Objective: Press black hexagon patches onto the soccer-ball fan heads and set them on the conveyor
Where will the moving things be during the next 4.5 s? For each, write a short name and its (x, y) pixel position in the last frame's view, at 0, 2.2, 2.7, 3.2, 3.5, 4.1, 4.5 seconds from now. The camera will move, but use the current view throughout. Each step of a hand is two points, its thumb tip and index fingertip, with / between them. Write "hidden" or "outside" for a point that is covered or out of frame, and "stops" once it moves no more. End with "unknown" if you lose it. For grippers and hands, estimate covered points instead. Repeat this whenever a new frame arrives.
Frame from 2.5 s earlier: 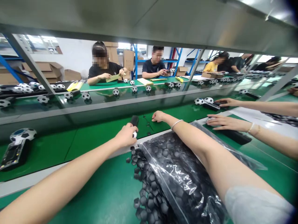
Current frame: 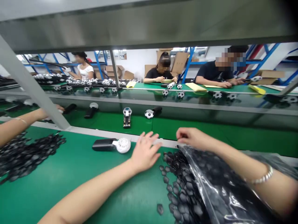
soccer-ball fan with black handle: (92, 110) (92, 110) (92, 110) (92, 110) (92, 110) (121, 110) (126, 151)

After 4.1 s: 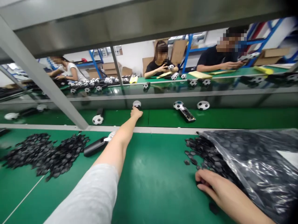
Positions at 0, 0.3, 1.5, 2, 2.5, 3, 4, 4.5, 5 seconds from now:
soccer-ball fan with black handle: (137, 106) (157, 139) (171, 168) (173, 169) (173, 170) (167, 170) (169, 168) stops
black hexagon patch: hidden hidden hidden hidden hidden hidden (182, 170) (179, 178) (174, 176)
left hand: (142, 111)/(139, 109) (148, 155)/(149, 135) (173, 184)/(172, 154) (175, 180)/(173, 156) (178, 181)/(173, 157) (156, 169)/(172, 158) (157, 166)/(173, 159) (166, 179)/(175, 158) (177, 185)/(174, 158)
right hand: (199, 183)/(198, 186) (187, 178)/(184, 177) (181, 181)/(176, 180) (175, 179)/(176, 162) (174, 179)/(173, 162) (188, 160)/(188, 155) (184, 174)/(181, 169) (181, 177)/(179, 177) (177, 177)/(176, 178)

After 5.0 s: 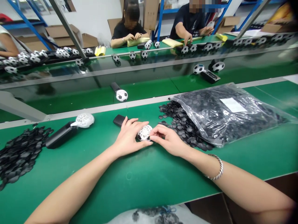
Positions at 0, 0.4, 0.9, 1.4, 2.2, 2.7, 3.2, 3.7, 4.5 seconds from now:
soccer-ball fan with black handle: (144, 133) (143, 132) (142, 134) (143, 130) (144, 131) (144, 131) (143, 127) (142, 128) (140, 126)
left hand: (152, 144)/(149, 124) (150, 142)/(148, 125) (148, 146)/(152, 129) (145, 141)/(149, 125) (150, 146)/(151, 129) (148, 141)/(151, 130) (149, 139)/(151, 129) (149, 140)/(151, 130) (143, 138)/(141, 121)
right hand: (151, 138)/(151, 139) (148, 139)/(153, 137) (164, 124)/(162, 123) (165, 125)/(164, 123) (149, 138)/(149, 138) (148, 138)/(151, 137) (148, 138)/(152, 134) (146, 138)/(151, 134) (159, 124)/(157, 125)

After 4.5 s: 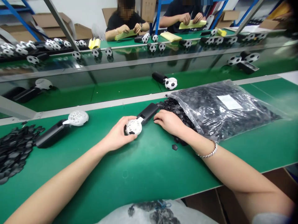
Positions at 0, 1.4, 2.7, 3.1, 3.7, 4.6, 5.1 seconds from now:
soccer-ball fan with black handle: (137, 124) (132, 128) (159, 83) stops
soccer-ball fan with black handle: (38, 87) (38, 87) (70, 83) (87, 92) (137, 120) (140, 122) (140, 124)
black hexagon patch: hidden hidden hidden hidden (151, 123) (143, 127) (141, 129)
left hand: (139, 136)/(137, 119) (139, 135)/(138, 121) (78, 88)/(67, 89) unknown
right hand: (155, 121)/(154, 122) (140, 131)/(140, 133) (173, 114)/(167, 112) (165, 116)/(159, 115) (152, 123)/(149, 122) (146, 127)/(143, 118) (157, 124)/(157, 122)

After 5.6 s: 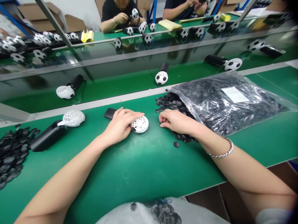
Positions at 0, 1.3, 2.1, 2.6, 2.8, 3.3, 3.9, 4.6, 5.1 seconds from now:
left hand: (128, 124)/(144, 115) (141, 133)/(142, 113) (144, 131)/(141, 114) (144, 132)/(143, 116) (146, 136)/(145, 116) (143, 136)/(147, 120) (141, 136)/(147, 121) (144, 133)/(148, 123) (145, 137)/(142, 119)
right hand: (162, 125)/(162, 125) (149, 128)/(148, 128) (146, 128)/(148, 127) (146, 127)/(150, 126) (155, 113)/(155, 112) (158, 117)/(160, 115) (151, 129)/(145, 131) (142, 132)/(147, 128) (162, 109)/(162, 109)

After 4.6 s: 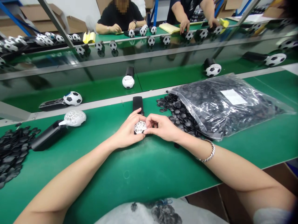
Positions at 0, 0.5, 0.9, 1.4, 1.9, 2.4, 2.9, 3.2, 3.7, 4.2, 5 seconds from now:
soccer-ball fan with black handle: (140, 124) (139, 123) (138, 124) (138, 125) (137, 125) (139, 124) (139, 124) (138, 123) (139, 123) (129, 83) (139, 77)
soccer-ball fan with black handle: (129, 80) (129, 80) (129, 80) (129, 80) (129, 80) (129, 80) (129, 80) (129, 80) (129, 80) (176, 70) (144, 114)
left hand: (144, 134)/(149, 124) (146, 138)/(143, 120) (136, 135)/(145, 120) (134, 135)/(144, 119) (138, 136)/(144, 120) (143, 131)/(144, 121) (143, 131)/(144, 120) (143, 130)/(144, 121) (142, 130)/(144, 121) (129, 88)/(131, 83) (137, 119)/(139, 108)
right hand: (143, 132)/(147, 129) (163, 110)/(162, 110) (164, 109)/(161, 109) (153, 119)/(151, 119) (146, 130)/(144, 130) (144, 127)/(145, 127) (142, 128)/(145, 127) (142, 126)/(146, 127) (141, 126)/(146, 127) (171, 75)/(180, 63) (160, 111)/(157, 104)

